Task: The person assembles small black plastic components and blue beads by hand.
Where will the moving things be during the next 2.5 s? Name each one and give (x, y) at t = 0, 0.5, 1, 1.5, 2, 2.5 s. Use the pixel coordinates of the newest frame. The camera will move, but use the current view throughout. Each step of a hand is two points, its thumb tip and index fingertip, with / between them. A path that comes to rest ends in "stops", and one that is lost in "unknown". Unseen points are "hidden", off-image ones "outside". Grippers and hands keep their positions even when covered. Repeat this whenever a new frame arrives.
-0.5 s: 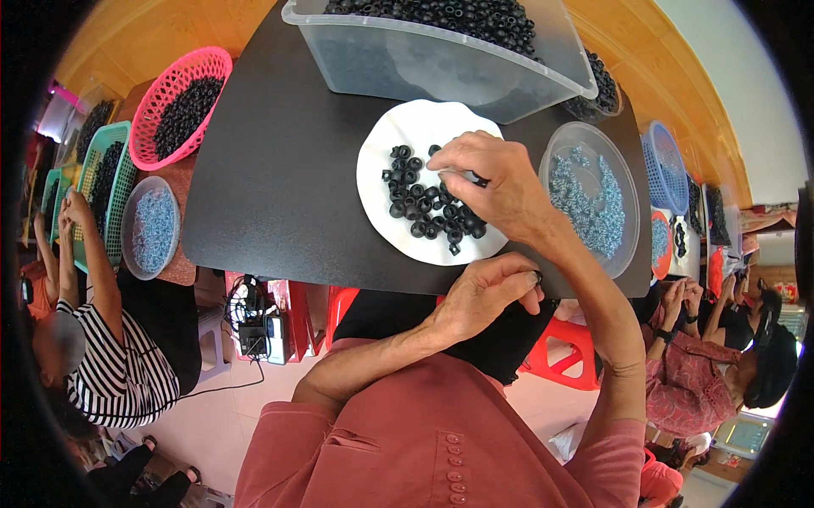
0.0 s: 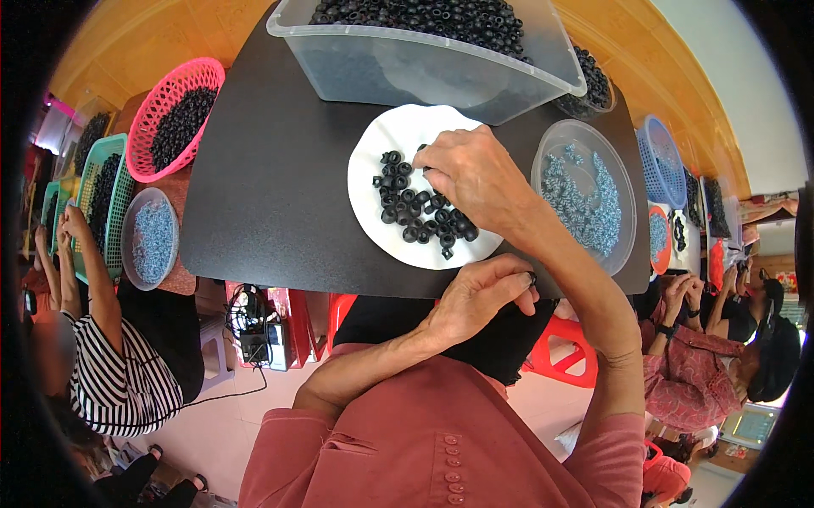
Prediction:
small black plastic ring: (532, 278) (522, 269) (515, 262) (517, 269) (522, 267) (524, 269)
small black plastic insert: (426, 170) (493, 191) (528, 268) (528, 275) stops
left hand: (522, 279)/(533, 281) (510, 266)/(527, 270) (506, 261)/(523, 261) (510, 266)/(521, 268) (516, 266)/(526, 267) (516, 269)/(526, 267)
right hand: (435, 177)/(425, 165) (497, 198)/(490, 181) (535, 275)/(534, 260) (537, 281)/(537, 267) (534, 280)/(540, 269) (534, 284)/(543, 272)

